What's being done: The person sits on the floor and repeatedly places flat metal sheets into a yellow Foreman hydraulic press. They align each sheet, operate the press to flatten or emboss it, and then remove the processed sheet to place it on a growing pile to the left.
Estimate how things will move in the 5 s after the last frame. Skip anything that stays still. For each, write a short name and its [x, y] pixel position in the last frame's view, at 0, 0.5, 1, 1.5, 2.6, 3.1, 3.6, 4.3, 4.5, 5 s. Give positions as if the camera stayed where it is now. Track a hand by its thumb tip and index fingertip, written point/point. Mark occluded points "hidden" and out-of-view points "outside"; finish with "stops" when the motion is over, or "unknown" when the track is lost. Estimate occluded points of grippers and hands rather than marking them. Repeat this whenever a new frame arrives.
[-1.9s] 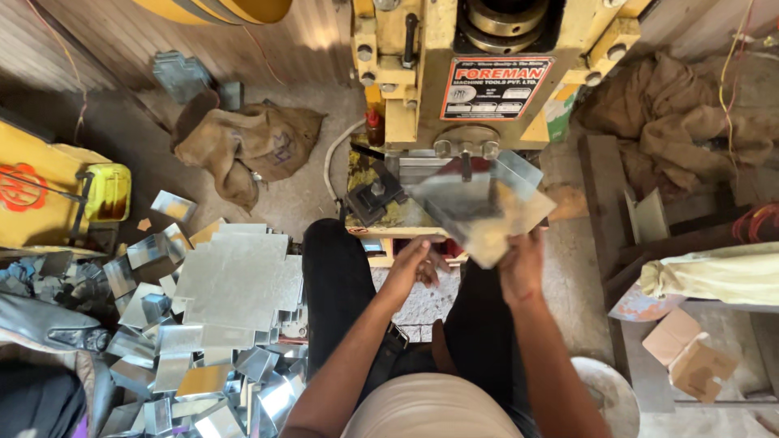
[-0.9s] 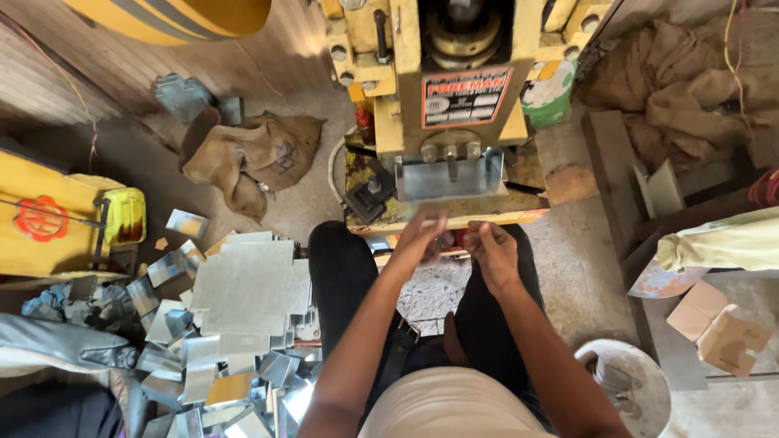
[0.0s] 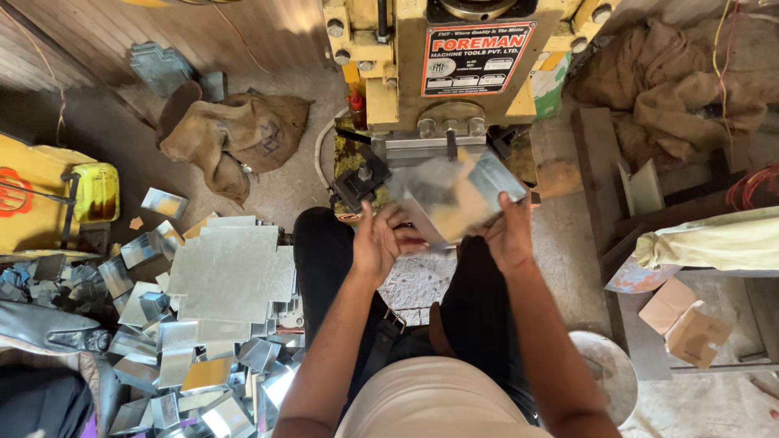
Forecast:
notched galvanized metal sheet: [458, 197] [440, 165] [453, 179] [452, 222] hidden hidden hidden hidden hidden hidden
notched galvanized metal sheet: [228, 274] [228, 274] [228, 274] [228, 274] [232, 289] [207, 292] [181, 293] [444, 224] [449, 209] [448, 192]
left hand: [371, 201]/[409, 197] [407, 197]/[389, 170] [426, 203]/[391, 173] [407, 286]/[406, 263] [196, 323]/[183, 335] [171, 312]/[161, 320] [152, 316]/[142, 318] [394, 224]/[392, 216] [409, 238]/[404, 228] [403, 218]/[403, 218]
right hand: [502, 193]/[509, 175] [471, 194]/[488, 169] [472, 201]/[505, 162] [497, 224]/[505, 212] [420, 280]/[408, 281] [424, 267]/[412, 266] [424, 263]/[412, 264] [492, 245]/[497, 218] [499, 229]/[509, 205] [510, 213]/[505, 198]

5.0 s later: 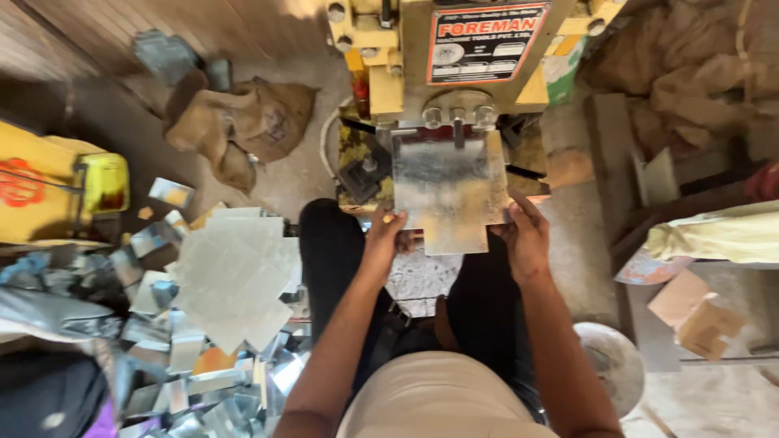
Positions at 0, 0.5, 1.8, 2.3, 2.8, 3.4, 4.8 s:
notched galvanized metal sheet: [449, 186] [448, 186] [444, 183] [445, 179] [448, 169] stops
left hand: [404, 211]/[403, 212] [368, 208]/[400, 212] [401, 221]/[407, 209] [381, 209]/[406, 216] [389, 203]/[428, 223] [411, 207]/[406, 191] [384, 201]/[397, 185]
right hand: [513, 206]/[507, 190] [533, 201]/[507, 191] [499, 217]/[503, 193] [519, 191]/[506, 204] [502, 173]/[488, 168] [458, 218]/[448, 223] [480, 201]/[504, 178]

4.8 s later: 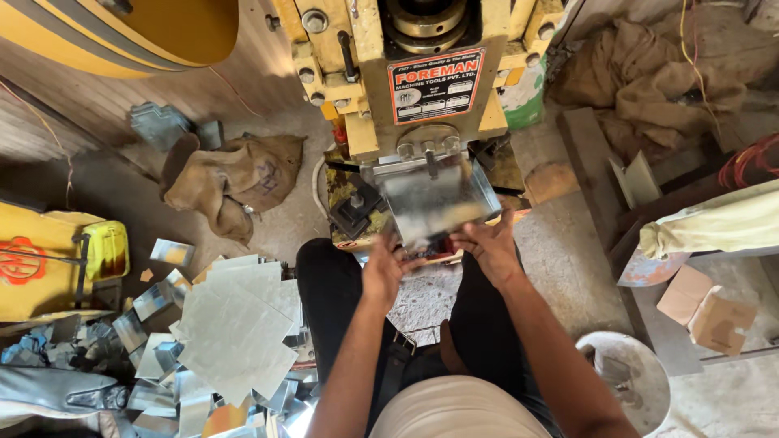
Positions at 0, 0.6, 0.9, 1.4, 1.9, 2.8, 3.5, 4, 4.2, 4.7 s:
notched galvanized metal sheet: [438, 202] [432, 187] [434, 182] [449, 212] [290, 360] hidden hidden hidden hidden hidden
notched galvanized metal sheet: [235, 333] [235, 333] [235, 333] [235, 333] [235, 333] [252, 335] [447, 233] [438, 219] [437, 218] [444, 199]
left hand: [377, 233]/[390, 217] [402, 221]/[383, 201] [403, 215]/[380, 216] [414, 255]/[403, 232] [403, 308]/[399, 297] [238, 342]/[221, 340] [410, 259]/[409, 252] [389, 240]/[399, 246] [378, 238]/[399, 245] [370, 240]/[403, 235]
right hand: [469, 227]/[491, 204] [471, 212]/[484, 194] [473, 207]/[490, 187] [505, 214]/[510, 202] [381, 325]/[368, 327] [423, 287]/[411, 284] [487, 255]/[489, 227] [491, 233]/[492, 214] [503, 221]/[491, 210] [517, 200]/[490, 197]

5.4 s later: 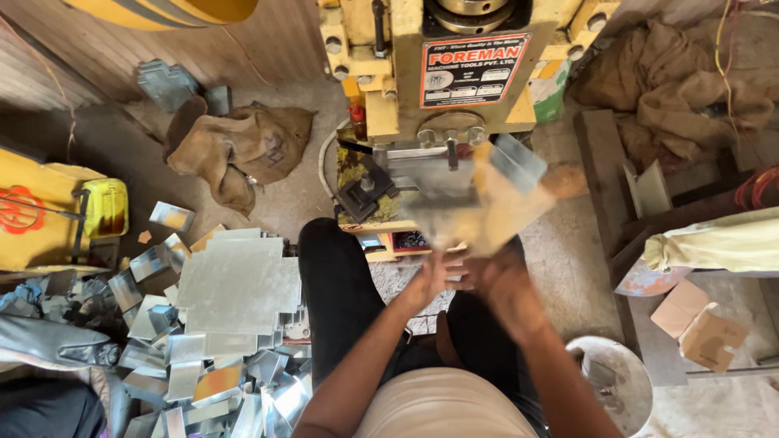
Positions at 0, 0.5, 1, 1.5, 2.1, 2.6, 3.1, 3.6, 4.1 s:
notched galvanized metal sheet: [477, 198] [459, 213] [450, 200] [444, 196] [464, 190] [441, 186] [448, 172] [453, 203] [448, 181]
left hand: [424, 257]/[459, 236] [422, 230]/[427, 221] [402, 245]/[409, 243] [384, 230]/[406, 235] [395, 224]/[417, 218] [407, 215]/[404, 198] [436, 251]/[438, 246] [443, 226]/[455, 240] [412, 225]/[401, 202]
right hand: [496, 269]/[485, 259] [524, 223]/[532, 203] [505, 226]/[505, 206] [523, 201]/[497, 207] [512, 194]/[506, 183] [454, 229]/[450, 227] [464, 224]/[457, 218] [521, 216]/[484, 215] [471, 216]/[499, 180]

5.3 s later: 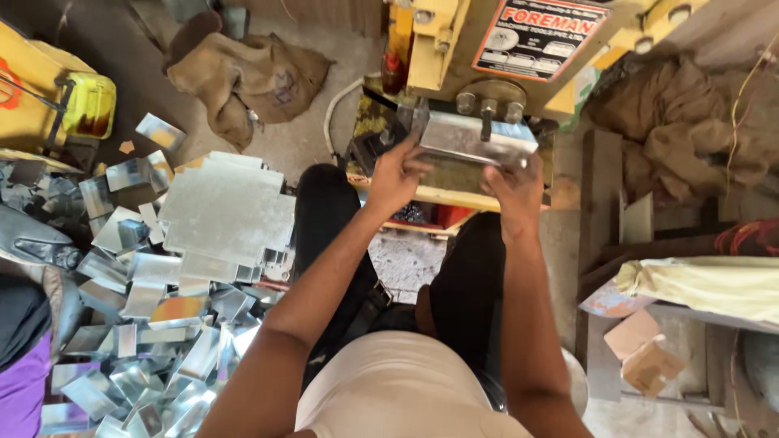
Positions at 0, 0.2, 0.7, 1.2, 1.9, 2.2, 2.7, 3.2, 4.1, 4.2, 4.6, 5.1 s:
notched galvanized metal sheet: [476, 139] [465, 164] [297, 254] hidden hidden hidden hidden hidden hidden hidden hidden hidden
notched galvanized metal sheet: [226, 215] [226, 215] [226, 215] [214, 213] [253, 207] [413, 203] [464, 168] [465, 170] [467, 187] [455, 186] [452, 176] [450, 185]
left hand: [413, 172]/[418, 125] [415, 203]/[409, 163] [389, 240]/[390, 227] [228, 205]/[194, 194] [226, 222]/[221, 232] [362, 200]/[364, 203] [412, 191]/[409, 180] [399, 178]/[410, 177] [435, 230]/[447, 215] [444, 227]/[445, 219] [417, 184]/[420, 182] [403, 212]/[398, 195]
right hand: [491, 172]/[517, 149] [514, 185]/[516, 177] [376, 261]/[364, 229] [400, 248]/[386, 244] [426, 242]/[437, 209] [466, 258]/[472, 216] [510, 217]/[514, 196] [531, 205]/[514, 195] [469, 290]/[451, 288] [480, 306]/[461, 301] [522, 212]/[514, 196] [510, 232]/[490, 227]

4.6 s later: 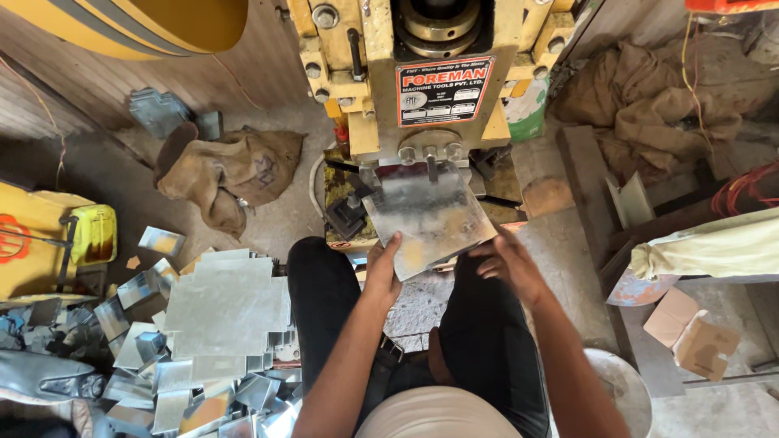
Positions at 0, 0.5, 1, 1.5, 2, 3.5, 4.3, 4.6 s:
notched galvanized metal sheet: [428, 221] [428, 231] [430, 208] [438, 187] [462, 202] [457, 241] [430, 182] [429, 183]
left hand: [398, 236]/[402, 233] [392, 266]/[385, 250] [374, 237]/[384, 239] [354, 234]/[385, 237] [395, 234]/[416, 231] [418, 245]/[422, 259] [401, 217]/[383, 192] [399, 218]/[379, 200]
right hand: [500, 240]/[490, 226] [496, 261]/[477, 260] [510, 231]/[471, 234] [526, 220]/[481, 222] [484, 226]/[480, 212] [499, 217]/[469, 206] [466, 209]/[478, 190] [466, 211]/[479, 195]

